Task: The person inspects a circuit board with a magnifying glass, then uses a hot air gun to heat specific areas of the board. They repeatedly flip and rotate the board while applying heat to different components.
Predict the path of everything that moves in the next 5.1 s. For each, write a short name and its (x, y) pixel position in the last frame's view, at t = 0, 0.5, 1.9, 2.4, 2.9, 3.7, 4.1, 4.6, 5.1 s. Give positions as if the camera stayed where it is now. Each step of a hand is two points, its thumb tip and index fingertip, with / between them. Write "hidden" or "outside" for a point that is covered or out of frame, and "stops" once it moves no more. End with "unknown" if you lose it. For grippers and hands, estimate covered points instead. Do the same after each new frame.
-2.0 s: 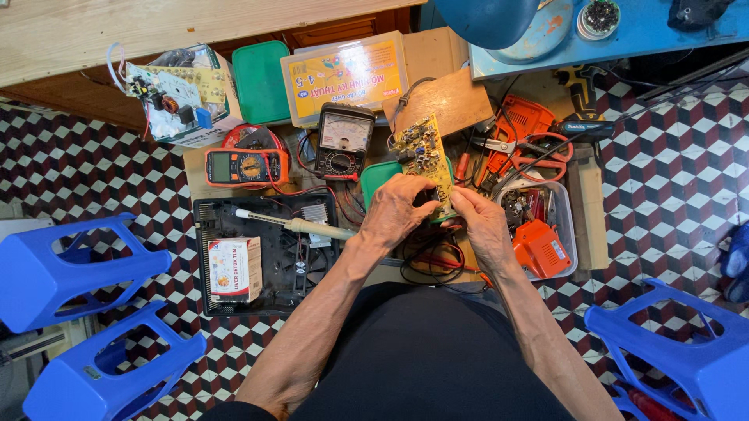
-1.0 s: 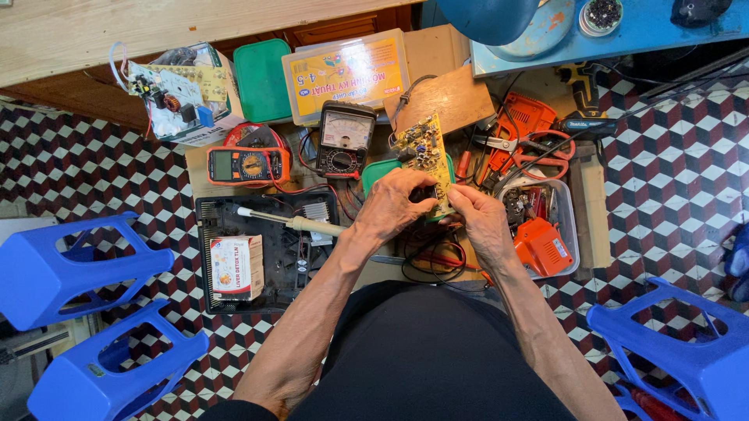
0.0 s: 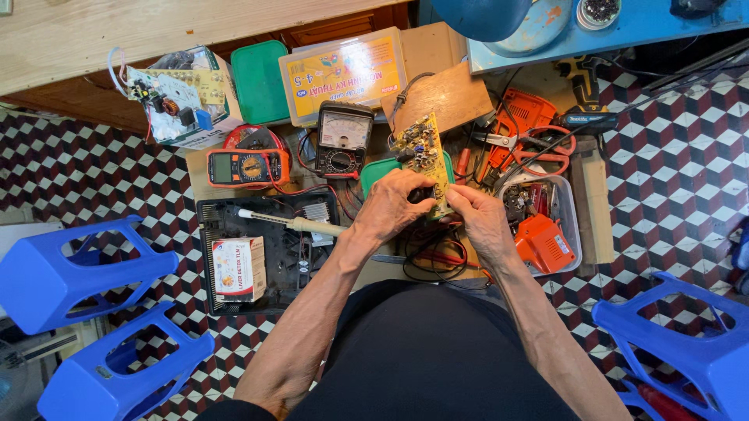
yellow and green circuit board: (425, 164) (425, 165) (426, 165) (424, 162) (428, 144) (414, 157) (415, 153) (420, 152) (422, 148)
left hand: (431, 204)/(432, 181) (431, 203)/(431, 181) (429, 203)/(428, 178) (424, 198)/(418, 157) (420, 173)/(422, 139) (410, 169)/(414, 149) (405, 165)/(400, 137) (406, 165)/(404, 144) (408, 162)/(407, 141)
right hand: (451, 192)/(441, 187) (446, 202)/(438, 187) (444, 201)/(435, 185) (458, 175)/(444, 171) (461, 145)/(446, 149) (425, 150)/(423, 147) (426, 146)/(424, 145) (430, 144)/(427, 145) (432, 134)/(426, 141)

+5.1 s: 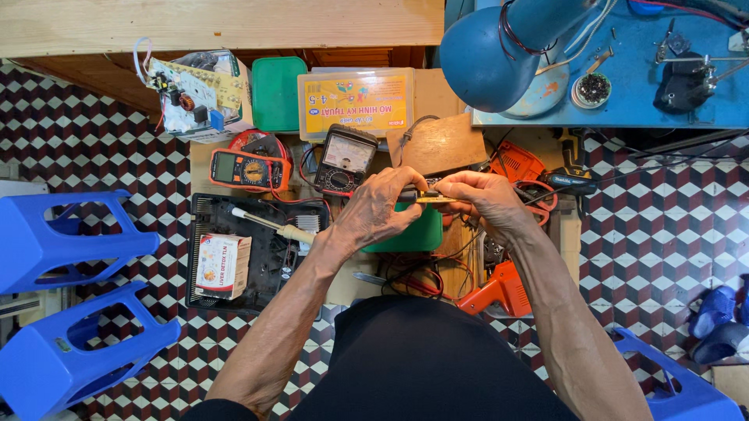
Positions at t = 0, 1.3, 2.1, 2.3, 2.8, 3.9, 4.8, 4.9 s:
yellow and green circuit board: (433, 195) (429, 199) (423, 196) (422, 194) (395, 186) (398, 188) (446, 161) (448, 156)
left hand: (419, 207)/(421, 187) (420, 230)/(428, 193) (408, 232)/(409, 195) (407, 229)/(407, 196) (390, 211)/(396, 200) (394, 211)/(398, 207) (446, 195)/(448, 171) (448, 189)/(449, 165)
right hand: (444, 184)/(437, 187) (448, 203)/(442, 196) (433, 196)/(420, 192) (434, 199)/(416, 190) (432, 192)/(431, 184) (399, 237)/(407, 204) (467, 194)/(453, 175) (472, 187)/(456, 169)

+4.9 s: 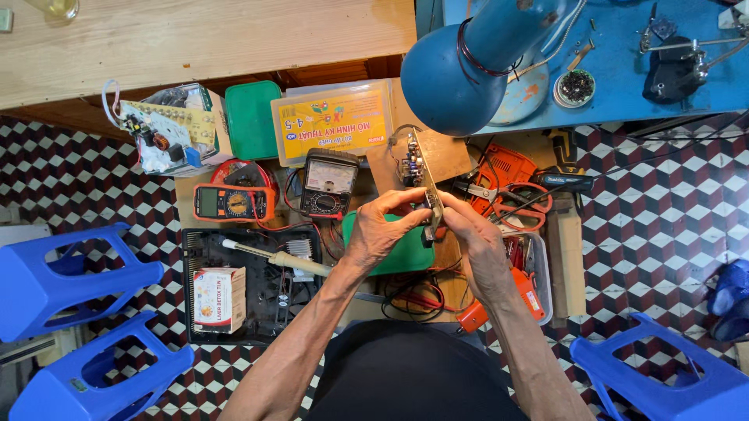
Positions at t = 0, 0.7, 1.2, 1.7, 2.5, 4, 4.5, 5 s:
yellow and green circuit board: (423, 184) (429, 172) (431, 168) (430, 167) (432, 171) (415, 232) (414, 232) (420, 229)
left hand: (426, 216)/(426, 191) (423, 185)/(424, 169) (421, 174)/(424, 160) (423, 172)/(426, 160) (424, 175)/(426, 162) (413, 269)/(421, 251) stops
right hand: (449, 215)/(433, 195) (438, 199)/(435, 173) (437, 184)/(434, 167) (438, 180)/(436, 167) (442, 182)/(437, 171) (425, 276)/(425, 256) (433, 269)/(431, 260) (438, 267)/(434, 255)

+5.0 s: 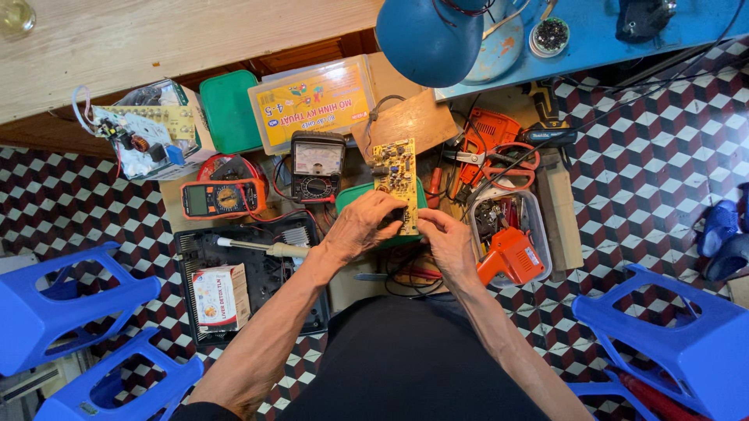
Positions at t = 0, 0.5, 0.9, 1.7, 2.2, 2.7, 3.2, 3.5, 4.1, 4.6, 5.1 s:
left hand: (397, 226)/(402, 203) (392, 226)/(385, 183) (387, 229)/(375, 189) (391, 228)/(381, 197) (393, 226)/(382, 197) (392, 225)/(382, 196) (397, 226)/(389, 199) (396, 227)/(392, 195) (384, 228)/(394, 196) (382, 227)/(396, 197) (383, 225)/(399, 192)
right hand: (419, 222)/(415, 213) (402, 221)/(401, 211) (394, 226)/(395, 216) (398, 225)/(399, 217) (400, 223)/(401, 208) (400, 225)/(401, 208) (408, 225)/(406, 213) (416, 222)/(407, 211) (420, 222)/(411, 213) (430, 226)/(427, 214) (415, 231)/(429, 230)

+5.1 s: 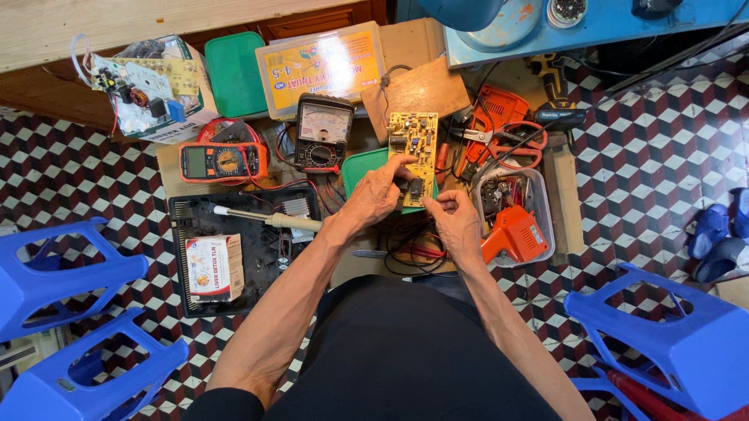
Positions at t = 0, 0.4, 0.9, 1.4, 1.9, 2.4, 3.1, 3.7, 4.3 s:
yellow and green circuit board: (412, 159) (410, 160) (408, 158) (405, 160) (406, 159) (405, 158) (417, 123) (413, 136) (479, 105)
left hand: (394, 193)/(413, 159) (390, 190)/(410, 155) (388, 189)/(408, 155) (391, 191)/(407, 160) (401, 193)/(411, 164) (405, 197)/(413, 175) (412, 168)/(415, 145) (419, 176)/(413, 131) (441, 148)/(459, 114)
right hand: (425, 201)/(437, 203) (421, 202)/(436, 204) (425, 197)/(437, 188) (412, 201)/(418, 177) (423, 194)/(432, 174) (438, 186)/(437, 184) (433, 153)/(434, 158) (436, 145)/(435, 156) (491, 115)/(484, 121)

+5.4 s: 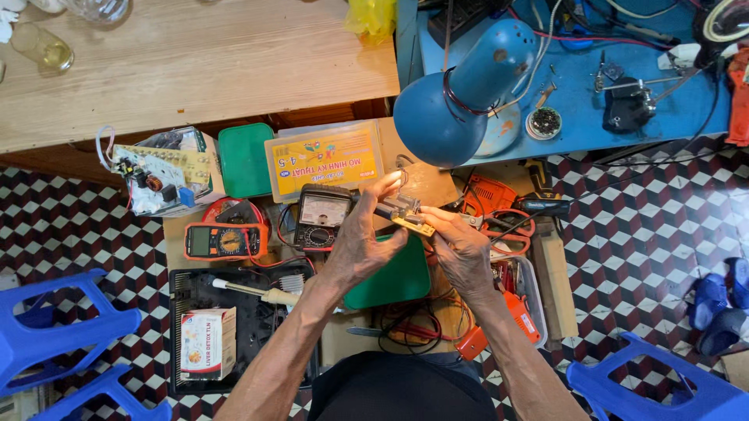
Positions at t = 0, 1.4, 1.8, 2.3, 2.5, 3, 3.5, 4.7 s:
yellow and green circuit board: (407, 218) (415, 210) (429, 203) stops
left hand: (405, 232)/(392, 176) (407, 216)/(414, 211) (423, 201)/(426, 202) (429, 199)/(427, 201) (430, 200)/(428, 201) (433, 198)/(438, 190) (430, 198)/(436, 191) (426, 195)/(432, 187)
right hand: (432, 230)/(424, 213) (425, 213)/(432, 183) (428, 230)/(440, 196) (411, 238)/(458, 175) (412, 239)/(453, 178) stops

